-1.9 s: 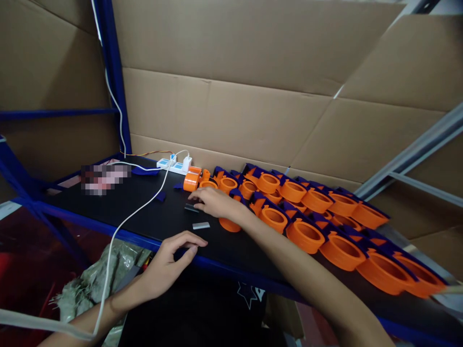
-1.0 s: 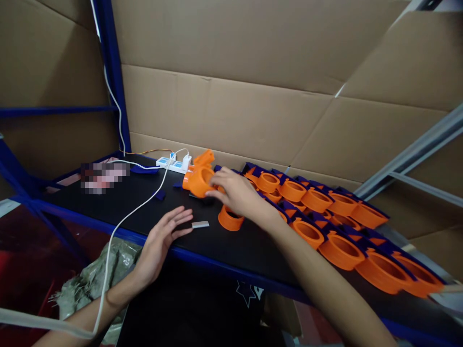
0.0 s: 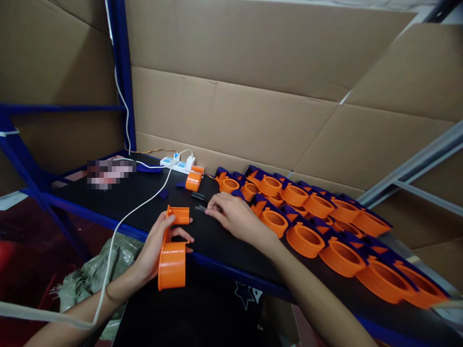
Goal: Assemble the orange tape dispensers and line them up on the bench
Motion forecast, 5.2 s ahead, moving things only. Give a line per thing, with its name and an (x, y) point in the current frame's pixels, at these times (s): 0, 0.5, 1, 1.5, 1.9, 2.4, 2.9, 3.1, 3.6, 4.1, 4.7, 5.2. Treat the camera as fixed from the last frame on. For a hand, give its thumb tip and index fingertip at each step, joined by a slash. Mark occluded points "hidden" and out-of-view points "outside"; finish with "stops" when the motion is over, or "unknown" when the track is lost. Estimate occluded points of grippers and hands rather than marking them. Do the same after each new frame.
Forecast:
orange tape dispenser body: (174, 253) (179, 252) (178, 259) (178, 250) (186, 250) (171, 251) (170, 262) (172, 266) (175, 261) (177, 268) (180, 267) (173, 273)
serrated metal blade: (201, 208) (197, 204) (183, 211) (174, 205) (174, 206) (164, 204) (165, 206) (166, 207) (167, 209) (173, 213) (176, 214) (177, 215)
black roller: (198, 196) (198, 196) (195, 198) (193, 200) (178, 211) (169, 207) (168, 214) (171, 216) (172, 213) (175, 218) (177, 218) (178, 221)
small blue side cap: (163, 196) (163, 196) (163, 196) (163, 196) (163, 196) (163, 196) (174, 196) (178, 196) (188, 197) (190, 215) (190, 214) (190, 222)
left hand: (176, 215)/(181, 213) (181, 216)/(183, 215) (184, 219)/(189, 217) (174, 213)/(178, 209) (176, 215)/(178, 211) (166, 210)/(181, 215) (163, 210)/(184, 222) (167, 212)/(187, 225) (170, 216)/(179, 220) (177, 221)/(180, 219) (181, 222)/(179, 215) (179, 222)/(179, 221)
right hand: (207, 212)/(209, 213) (202, 205)/(202, 208) (189, 206)/(189, 206) (199, 201)/(196, 196) (186, 209)/(180, 205) (189, 199)/(179, 195) (166, 203)/(163, 199) (167, 205)/(167, 197) (187, 204)/(180, 194) (190, 224)/(185, 205) (192, 221)/(191, 198) (196, 233)/(187, 213)

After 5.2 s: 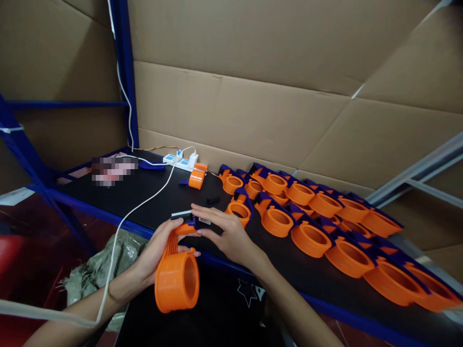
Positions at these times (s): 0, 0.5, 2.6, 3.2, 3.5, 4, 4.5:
orange tape dispenser body: (176, 270) (180, 277) (167, 252) (178, 259) (179, 250) (188, 254) (190, 254)
serrated metal blade: (181, 213) (184, 218) (165, 196) (161, 203) hidden hidden hidden
small blue side cap: (194, 220) (195, 228) (149, 213) (152, 215) (150, 212) (173, 228) (165, 230)
curved blue cover: hidden hidden (143, 167) (146, 151) (149, 121) (190, 205) (202, 204)
left hand: (183, 219)/(183, 219) (193, 230)/(191, 223) (153, 202)/(180, 198) (153, 214)/(177, 207) (155, 211)/(173, 203) (182, 225)/(174, 207) (179, 228)/(175, 209)

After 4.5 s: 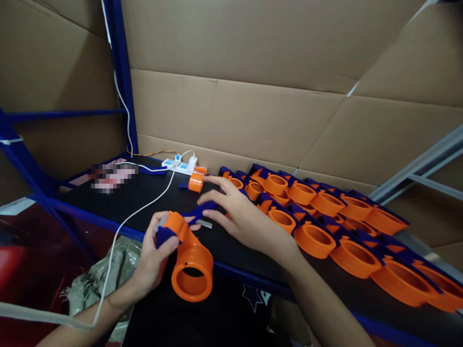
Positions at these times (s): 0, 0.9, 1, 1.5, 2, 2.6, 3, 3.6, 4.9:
orange tape dispenser body: (190, 260) (192, 254) (192, 256) (188, 252) (189, 258) (188, 245) (222, 174) (214, 185) (214, 184)
orange tape dispenser body: (198, 179) (198, 179) (198, 179) (198, 179) (198, 179) (198, 179) (198, 179) (198, 179) (177, 248)
serrated metal blade: hidden hidden hidden (165, 236) (173, 251) hidden hidden hidden hidden
small blue side cap: (164, 237) (169, 229) (170, 228) (169, 257) (165, 244) (160, 230) (214, 154) hidden (210, 172)
curved blue cover: (198, 210) (194, 230) (194, 231) (207, 260) (205, 265) (194, 236) (228, 163) hidden (219, 176)
left hand: (178, 234)/(174, 214) (175, 230)/(173, 213) (172, 227)/(175, 213) (187, 258)/(176, 221) (193, 295)/(187, 231) (173, 226)/(171, 207) (182, 224)/(187, 209) (192, 231)/(200, 227) (169, 213)/(176, 200)
right hand: (207, 211)/(199, 203) (188, 244)/(186, 210) (190, 244)/(187, 212) (198, 244)/(196, 228) (203, 252)/(206, 242) (199, 251)/(194, 224) (228, 169)/(225, 162) (208, 176)/(213, 170) (205, 227)/(203, 224)

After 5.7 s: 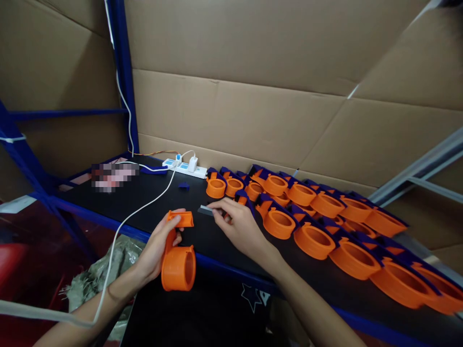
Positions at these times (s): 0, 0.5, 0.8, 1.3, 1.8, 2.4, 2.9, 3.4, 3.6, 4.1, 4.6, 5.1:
orange tape dispenser body: (179, 256) (188, 263) (195, 268) (184, 261) (192, 252) (178, 260) (175, 264) (172, 261) (171, 259) (177, 256) (176, 255) (175, 250)
serrated metal blade: (206, 209) (196, 213) (190, 216) (184, 210) (180, 208) (179, 211) (176, 212) (174, 210) (174, 210) (173, 208) stops
black roller: hidden hidden hidden hidden (195, 207) (180, 216) (178, 215) (176, 214) stops
small blue side cap: (184, 187) (184, 187) (184, 187) (184, 187) (184, 187) (184, 187) (184, 187) (184, 187) (187, 193) (193, 207) (199, 208) (196, 212)
left hand: (180, 216)/(184, 210) (195, 230)/(193, 214) (195, 227)/(197, 220) (185, 219)/(189, 215) (185, 218)/(185, 212) (184, 221)/(184, 222) (178, 214)/(180, 220) (173, 208)/(180, 227) (171, 207)/(181, 224) (179, 215)/(180, 217) (177, 213)/(177, 222) (173, 210)/(179, 215)
right hand: (214, 212)/(207, 210) (204, 217)/(196, 213) (199, 218)/(188, 215) (219, 202)/(212, 201) (199, 210)/(197, 203) (190, 223)/(179, 222) (186, 229)/(173, 222) (191, 194)/(185, 185) (186, 195)/(181, 184) (189, 211)/(189, 205) (194, 211)/(189, 199) (201, 216)/(189, 206)

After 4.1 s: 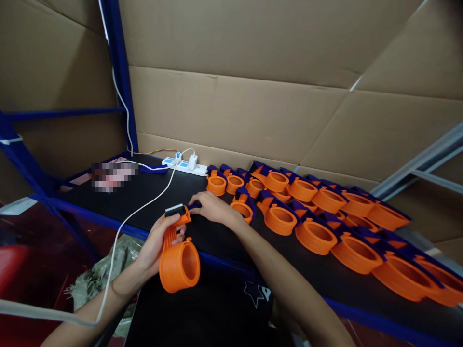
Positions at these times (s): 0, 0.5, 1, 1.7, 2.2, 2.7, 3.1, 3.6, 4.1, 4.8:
orange tape dispenser body: (179, 255) (178, 254) (177, 249) (172, 258) (178, 261) (180, 265) (178, 268) (186, 265) (201, 257) (192, 244)
serrated metal blade: (174, 207) (173, 206) (170, 207) (174, 208) (177, 209) (183, 212) (184, 213) (187, 211) (186, 209) hidden
black roller: (176, 212) (177, 210) (175, 210) (178, 213) (179, 214) (183, 218) (184, 219) (187, 217) (189, 214) hidden
small blue side cap: (194, 205) (200, 206) (198, 210) (199, 212) (191, 213) (196, 218) (196, 220) (198, 219) (200, 216) (174, 204)
left hand: (180, 213)/(181, 216) (178, 212)/(179, 221) (174, 209)/(180, 213) (176, 209)/(179, 219) (186, 218)/(186, 220) (190, 223)/(190, 220) (192, 224)/(190, 226) (189, 225)/(195, 216) (185, 223)/(187, 214) (164, 205)/(189, 203)
right hand: (190, 210)/(190, 204) (196, 210)/(190, 198) (202, 214)/(190, 204) (200, 221)/(197, 209) (192, 222)/(190, 205) (194, 227)/(193, 211) (194, 232)/(196, 217) (196, 230)/(201, 218) (213, 244)/(205, 226) (200, 224)/(189, 237)

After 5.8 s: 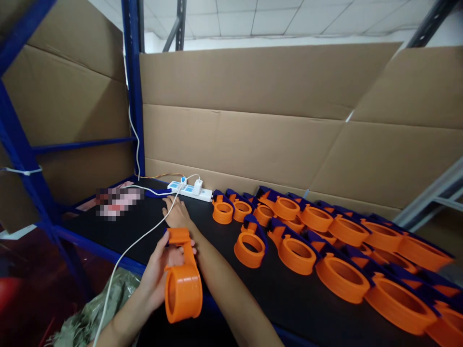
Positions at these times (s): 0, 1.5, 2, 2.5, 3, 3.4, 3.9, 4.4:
orange tape dispenser body: (183, 280) (188, 282) (189, 290) (196, 289) (208, 294) (208, 297) stops
small blue side cap: hidden (170, 237) (179, 241) (181, 245) (186, 252) (188, 253) (189, 254) (187, 261)
curved blue cover: (158, 194) (213, 263) (206, 248) (213, 265) (209, 260) (203, 261) (211, 270) (214, 283)
left hand: (174, 231)/(190, 234) (177, 233)/(193, 240) (181, 238)/(200, 244) (186, 241)/(197, 238) (193, 255)/(192, 247) (194, 253)/(193, 247) (196, 257)/(193, 251) (197, 263)/(190, 250)
right hand: (161, 208)/(163, 199) (213, 270)/(218, 240) (197, 248)/(202, 238) (202, 259)/(203, 234) (202, 253)/(197, 237) (208, 253)/(199, 237) (205, 263)/(197, 241) (205, 267)/(197, 242)

